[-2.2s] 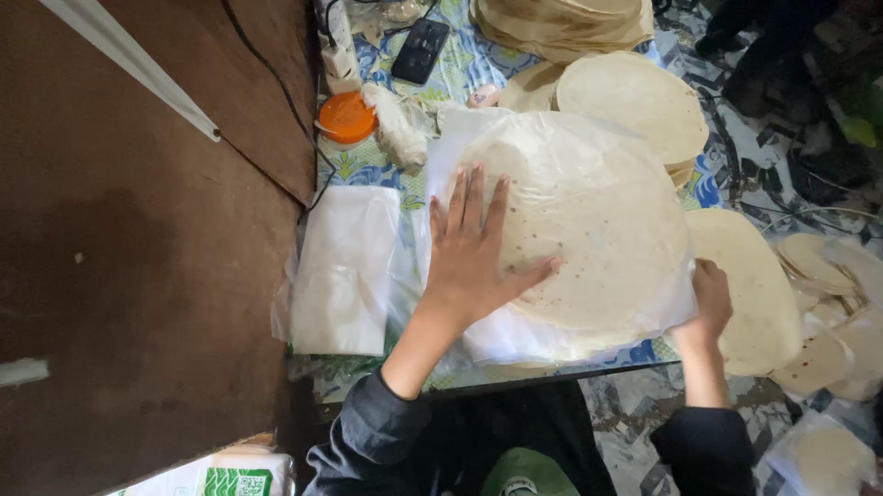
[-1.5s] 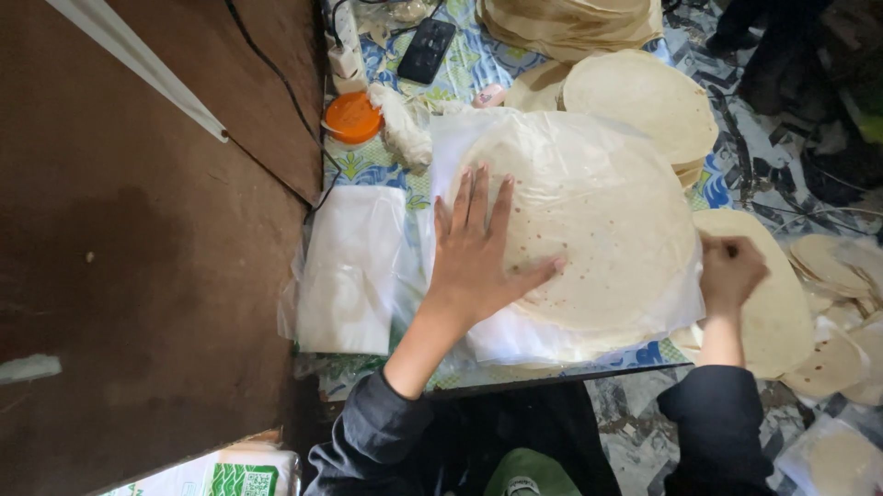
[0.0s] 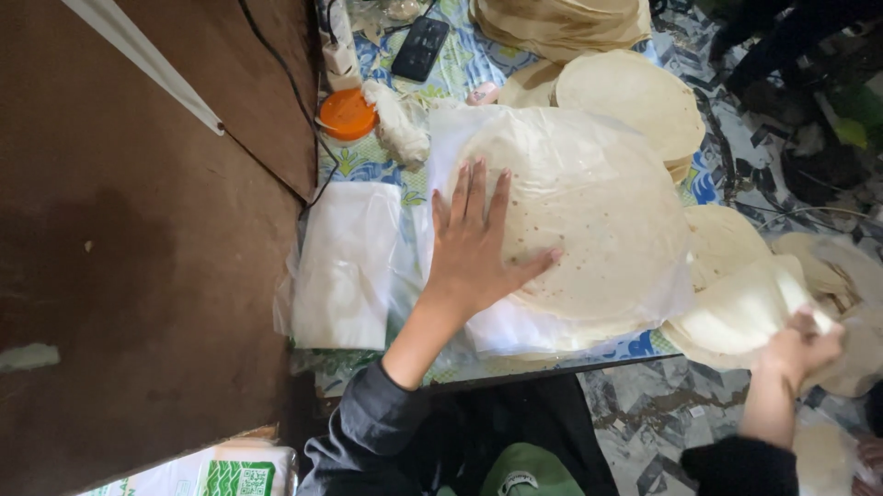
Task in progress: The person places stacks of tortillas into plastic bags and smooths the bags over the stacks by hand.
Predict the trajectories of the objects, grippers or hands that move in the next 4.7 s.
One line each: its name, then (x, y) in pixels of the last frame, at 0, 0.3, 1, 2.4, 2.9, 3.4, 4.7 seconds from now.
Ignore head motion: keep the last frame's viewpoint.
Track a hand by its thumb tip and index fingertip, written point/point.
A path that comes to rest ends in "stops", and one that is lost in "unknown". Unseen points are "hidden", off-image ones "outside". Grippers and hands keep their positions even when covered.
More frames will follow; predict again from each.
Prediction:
plain pale tortilla: (745, 311) (790, 340) hidden (579, 212) (584, 211) (560, 228) (560, 228)
clear plastic bag: (346, 266) (346, 266) (346, 266) (346, 266) (346, 266) (346, 266) (635, 253)
left hand: (556, 257)/(501, 171) (558, 255)/(500, 168) (558, 258)/(492, 169) (473, 185)/(464, 187) (500, 230)/(430, 161) (414, 247)/(382, 208) (477, 229)/(468, 180)
right hand: (805, 313)/(811, 312) (879, 348)/(865, 340) unknown

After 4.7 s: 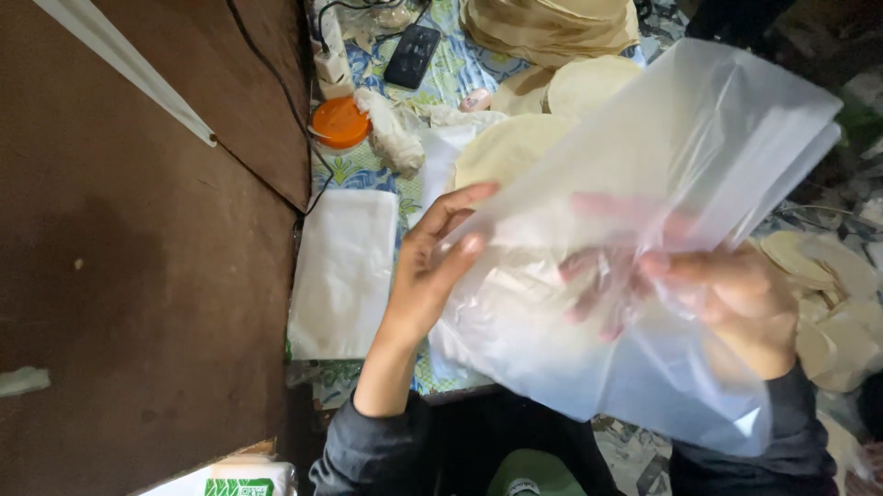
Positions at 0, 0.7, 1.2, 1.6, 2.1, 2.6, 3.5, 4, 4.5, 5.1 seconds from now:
clear plastic bag: (635, 255) (561, 206) (558, 216) (555, 232) (554, 238) (541, 243) (546, 237) stops
left hand: (477, 233)/(467, 184) (448, 108)/(465, 152) (446, 156)/(458, 201) (469, 279)/(473, 301) (479, 326)/(479, 345) (574, 222)/(554, 160) (568, 225)/(524, 157) (669, 388)/(671, 354) (647, 345)/(639, 307) (641, 327)/(656, 294)
right hand: (653, 258)/(588, 211) (651, 152)/(651, 134) (671, 166)/(693, 123) (690, 239)/(678, 212) (680, 270)/(670, 225) (586, 211)/(572, 165) (658, 291)/(670, 272) (654, 294)/(669, 275) (672, 279)/(675, 272) (669, 294)/(672, 284)

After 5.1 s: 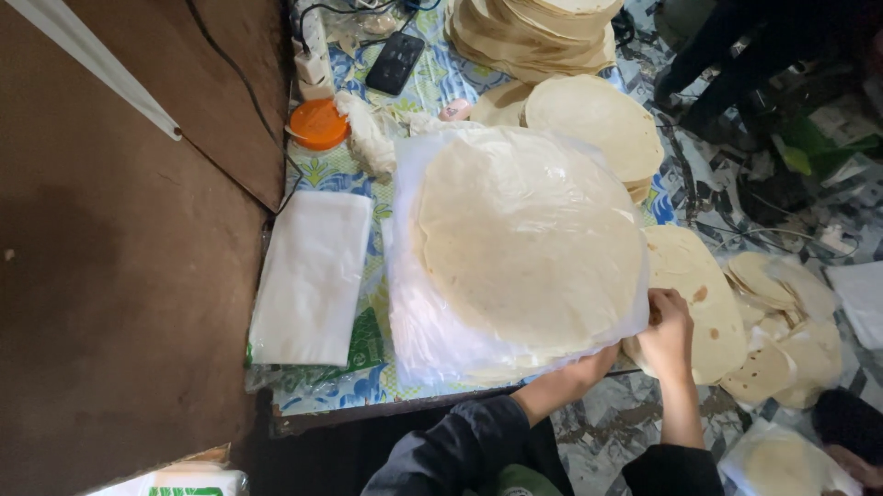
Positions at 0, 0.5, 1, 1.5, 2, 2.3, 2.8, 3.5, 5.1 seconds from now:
brown-spotted tortilla: (697, 300) (697, 300) (693, 295) (695, 295) (701, 297) (694, 304) (698, 319) (684, 326) outside
left hand: (608, 337)/(622, 304) (625, 337)/(625, 309) (642, 344)/(628, 301) (642, 345)/(629, 303) (637, 342)/(629, 303) (636, 343)/(629, 309) (643, 348)/(629, 309) (637, 344)/(621, 303) (533, 396)/(530, 374)
right hand: (638, 305)/(640, 295) (636, 285)/(641, 282) (651, 264)/(654, 265) (668, 257)/(671, 259) (643, 226)/(656, 227) (679, 253)/(694, 264) (756, 336)/(754, 343) (709, 269)/(728, 290) unknown

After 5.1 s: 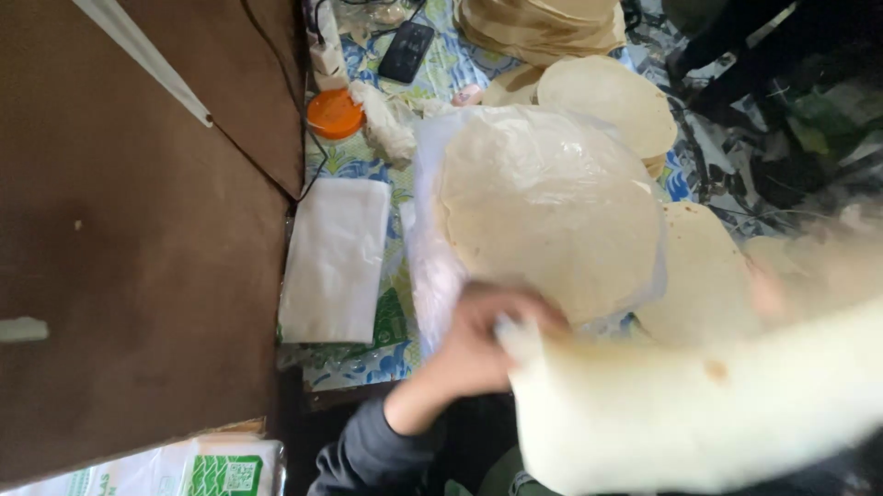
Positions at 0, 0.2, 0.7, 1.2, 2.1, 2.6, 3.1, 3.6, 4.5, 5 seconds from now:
brown-spotted tortilla: (697, 400) (541, 210) (558, 203) (553, 203) (560, 206) stops
clear plastic bag: (335, 260) (335, 260) (335, 260) (335, 260) (335, 260) (335, 260) (328, 246) (335, 248) (545, 211) (564, 222)
left hand: (554, 341)/(551, 322) (479, 184)/(455, 184) (461, 177)/(452, 176) (452, 173)/(437, 183) (352, 256)/(330, 243) (356, 278)/(330, 270) (355, 286)/(323, 276) (362, 294)/(351, 271) (356, 244)/(340, 232) (483, 164)/(472, 173)

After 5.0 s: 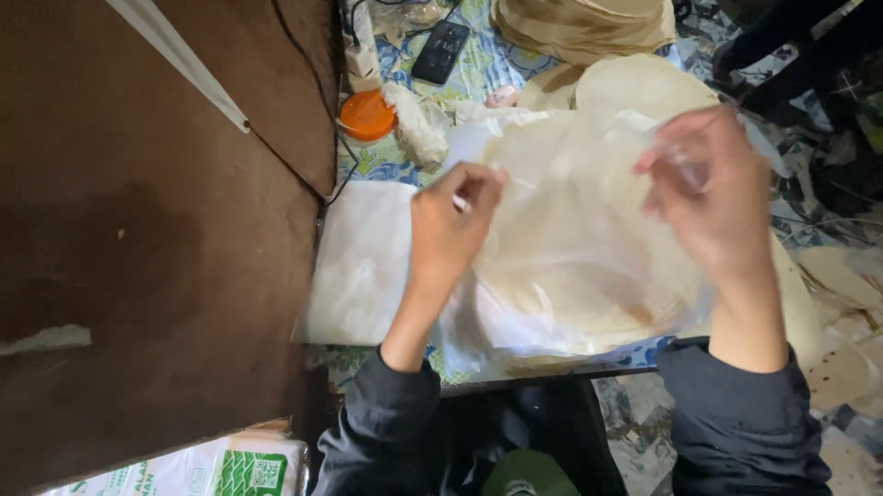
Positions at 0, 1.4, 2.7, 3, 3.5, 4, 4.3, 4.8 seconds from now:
clear plastic bag: (579, 234) (575, 217) (565, 236) (564, 235) (564, 230) (565, 235) stops
left hand: (496, 175)/(486, 183) (468, 226)/(464, 211) (574, 202)/(536, 148) (550, 201)/(491, 147) (592, 227)/(576, 171) (554, 172)/(519, 128) (629, 272)/(618, 218) (622, 280)/(610, 232)
right hand: (658, 161)/(669, 139) (694, 224)/(683, 182) (586, 178)/(580, 137) (609, 160)/(615, 129) (620, 228)/(633, 181) (649, 311)/(664, 283) (675, 304)/(684, 287) (666, 306)/(676, 284)

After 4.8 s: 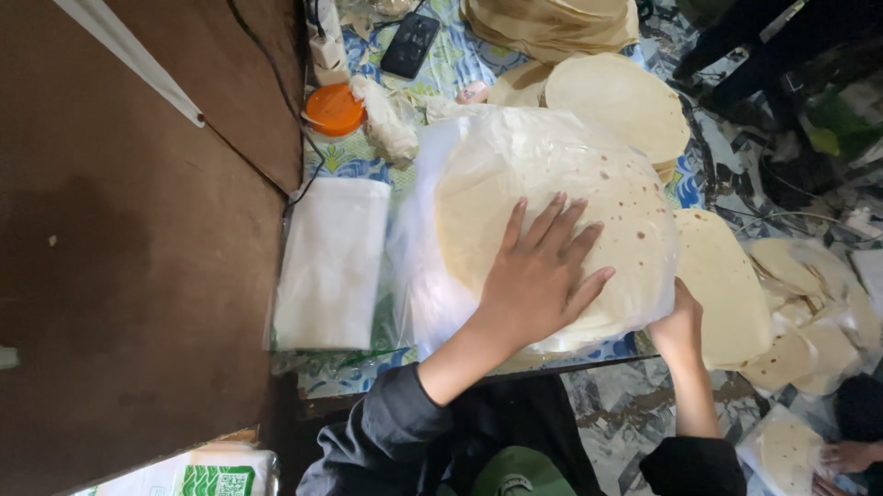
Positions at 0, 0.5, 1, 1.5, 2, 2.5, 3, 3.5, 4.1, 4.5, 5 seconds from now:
lightly speckled tortilla: (720, 287) (733, 289) (721, 285) (723, 289) (781, 261) (757, 263) (841, 244) (742, 358) (654, 473) (598, 226) (603, 233)
left hand: (606, 276)/(593, 228) (600, 280)/(599, 231) (601, 276)/(603, 229) (605, 282)/(609, 234) (606, 278)/(611, 229) (606, 275)/(609, 230) (605, 274)/(608, 227) (580, 256)/(582, 246) (536, 213)/(525, 185) (458, 143)/(522, 145) (499, 182)/(491, 182)
right hand: (642, 297)/(652, 276) (755, 279)/(760, 280) (757, 277)/(755, 281) (752, 285)/(757, 288) (739, 296)/(736, 294) (732, 254)/(742, 245) (687, 325)/(677, 303) (715, 409)/(698, 399) outside/(649, 483) (688, 108)/(673, 89) (663, 174)/(666, 128)

